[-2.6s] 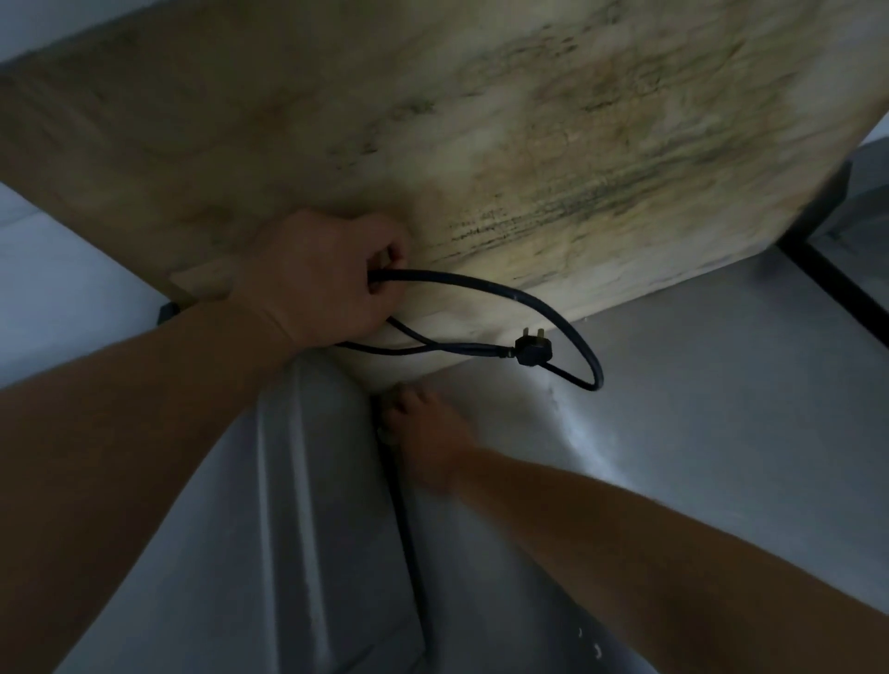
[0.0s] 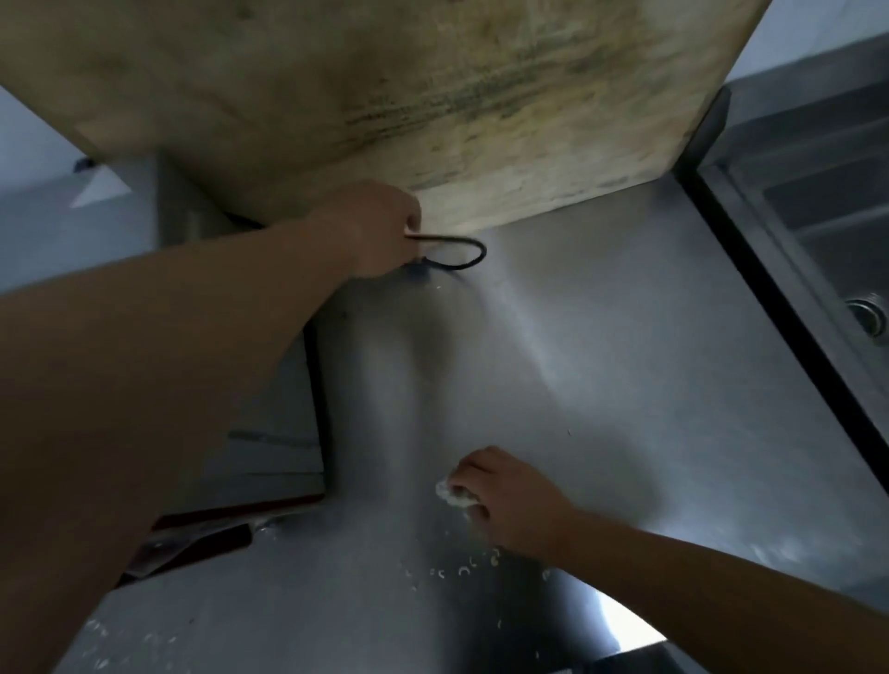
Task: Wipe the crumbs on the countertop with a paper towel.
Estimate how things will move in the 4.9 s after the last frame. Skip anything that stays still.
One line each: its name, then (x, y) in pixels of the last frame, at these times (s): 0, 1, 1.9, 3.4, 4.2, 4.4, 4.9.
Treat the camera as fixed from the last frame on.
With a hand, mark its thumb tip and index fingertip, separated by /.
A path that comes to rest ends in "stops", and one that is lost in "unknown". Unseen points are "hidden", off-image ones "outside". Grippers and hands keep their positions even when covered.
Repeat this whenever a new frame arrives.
crumpled white paper towel: hidden (523, 415) (640, 417) (451, 542) (352, 639) (367, 543) (200, 615)

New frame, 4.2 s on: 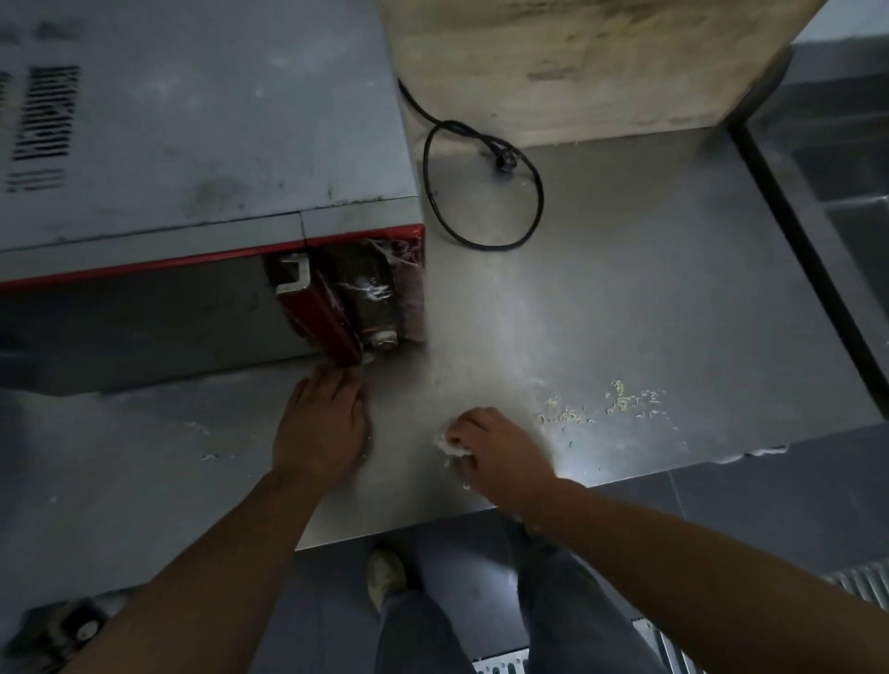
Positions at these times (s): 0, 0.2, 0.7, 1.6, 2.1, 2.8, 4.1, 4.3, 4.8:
crumpled white paper towel: (450, 445) (473, 365) (319, 411) (43, 448) (199, 404) (46, 431) outside outside (61, 487)
left hand: (354, 404)/(349, 391) (305, 418)/(295, 402) (154, 457)/(126, 427) (35, 515)/outside (32, 517)/outside (41, 515)/outside (48, 541)/(30, 506) outside outside
right hand: (466, 460)/(453, 438) (482, 378)/(474, 356) (338, 427)/(321, 407) (63, 454)/(40, 439) (231, 435)/(210, 408) (71, 494)/(49, 445) outside outside (52, 527)/(77, 503)

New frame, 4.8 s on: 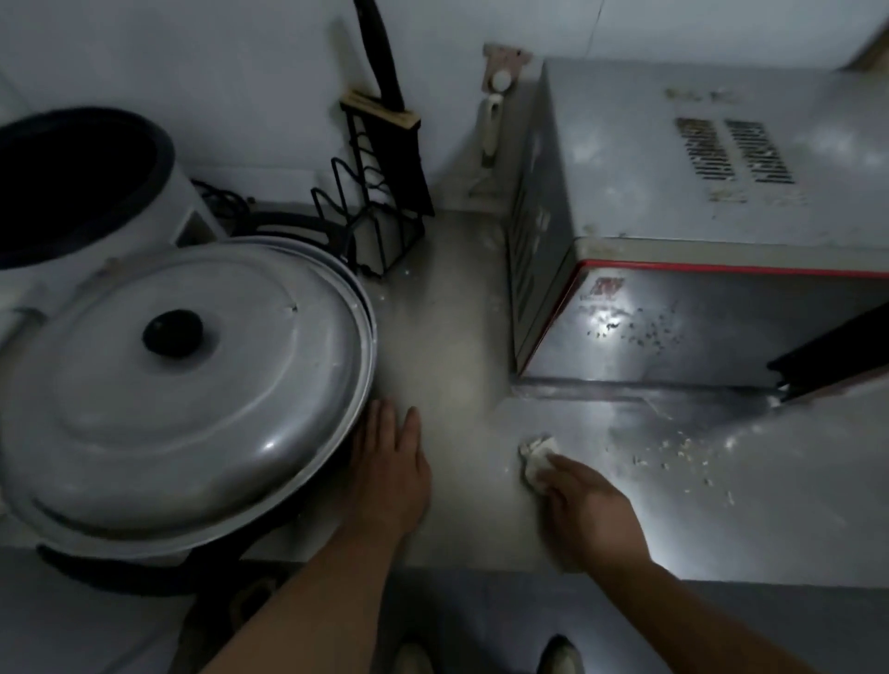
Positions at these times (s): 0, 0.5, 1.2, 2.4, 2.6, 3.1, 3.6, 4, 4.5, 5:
crumpled white paper towel: (538, 460) (424, 312) (435, 246) (491, 301) (487, 268) (501, 289) (492, 299) (498, 325) (538, 386) (601, 384)
left hand: (415, 456)/(407, 420) (420, 416)/(404, 371) (412, 410)/(408, 378) (426, 414)/(404, 369) (427, 417)/(407, 375) (428, 416)/(406, 377) (427, 417)/(404, 374) stops
right hand: (550, 495)/(539, 479) (427, 350)/(423, 327) (435, 280)/(441, 255) (445, 322)/(493, 301) (432, 288)/(477, 267) (446, 293)/(501, 293) (436, 320)/(485, 302) (440, 357)/(490, 329) (483, 430)/(523, 387) (562, 416)/(587, 379)

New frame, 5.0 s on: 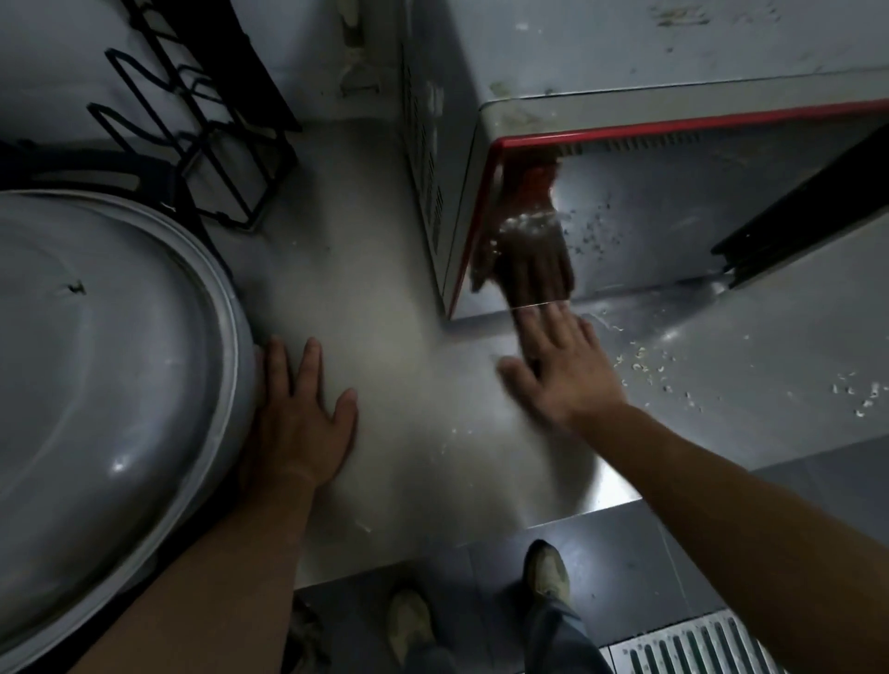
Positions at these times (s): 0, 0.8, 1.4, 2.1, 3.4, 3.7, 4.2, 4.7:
crumpled white paper towel: (545, 307) (539, 320) (406, 407) (358, 519) (629, 310) (554, 316) (702, 284) (735, 288)
left hand: (349, 385)/(308, 338) (363, 386)/(342, 336) (342, 437)/(324, 394) (319, 473)/(301, 421) (533, 388)/(504, 337) (551, 388)/(523, 336) (556, 383)/(528, 329) (551, 386)/(521, 335)
right hand: (507, 354)/(528, 304) (528, 377)/(524, 328) (414, 461)/(388, 430) (383, 552)/(357, 531) (629, 350)/(631, 329) (566, 351)/(549, 330) (670, 314)/(692, 284) (652, 326)/(654, 283)

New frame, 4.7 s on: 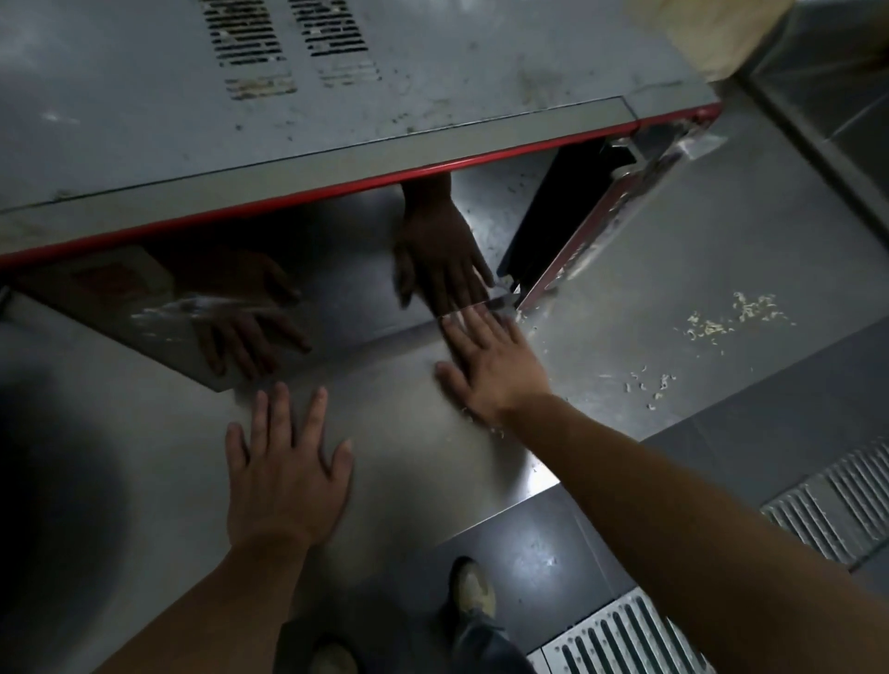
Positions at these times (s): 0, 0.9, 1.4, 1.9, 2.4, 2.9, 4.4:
crumpled white paper towel: (517, 309) (572, 309) (414, 405) (492, 345) (544, 360) (372, 522) (549, 356)
left hand: (342, 441)/(312, 390) (339, 442)/(310, 389) (338, 443)/(311, 388) (338, 441)/(309, 388) (338, 442)/(309, 387) (338, 440)/(309, 384) (371, 420)/(339, 378)
right hand: (441, 360)/(448, 313) (547, 347)/(569, 308) (420, 483)/(419, 423) (470, 401)/(486, 356) (530, 413)/(543, 383) (370, 628)/(373, 547) (529, 404)/(537, 370)

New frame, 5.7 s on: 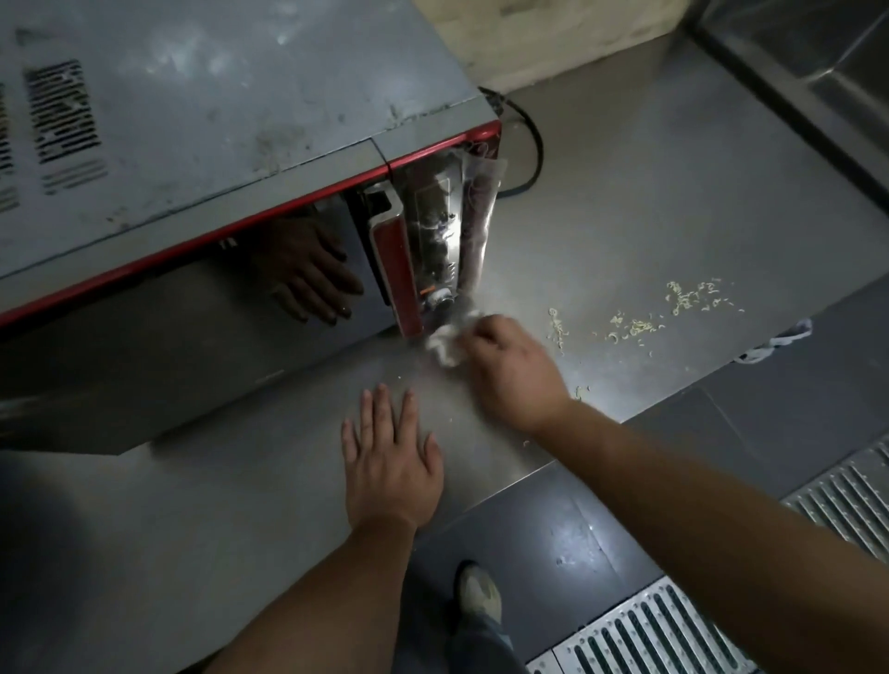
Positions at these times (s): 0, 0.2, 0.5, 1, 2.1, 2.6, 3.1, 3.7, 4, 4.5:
crumpled white paper towel: (449, 342) (371, 376) (402, 367) (401, 351) (503, 325) (590, 229) (521, 297) (581, 253) (544, 350) (734, 236)
left hand: (428, 442)/(405, 396) (426, 444)/(404, 411) (423, 441)/(411, 396) (431, 445)/(414, 396) (418, 438)/(394, 396) (498, 369)/(465, 330) (487, 344)/(454, 310) (495, 337)/(480, 300) stops
right hand: (474, 362)/(464, 338) (390, 393)/(378, 372) (423, 371)/(416, 361) (419, 367)/(420, 351) (525, 342)/(525, 331) (618, 232)/(609, 219) (548, 313)/(535, 294) (607, 253)/(592, 242) (579, 354)/(555, 339) (760, 244)/(755, 229)

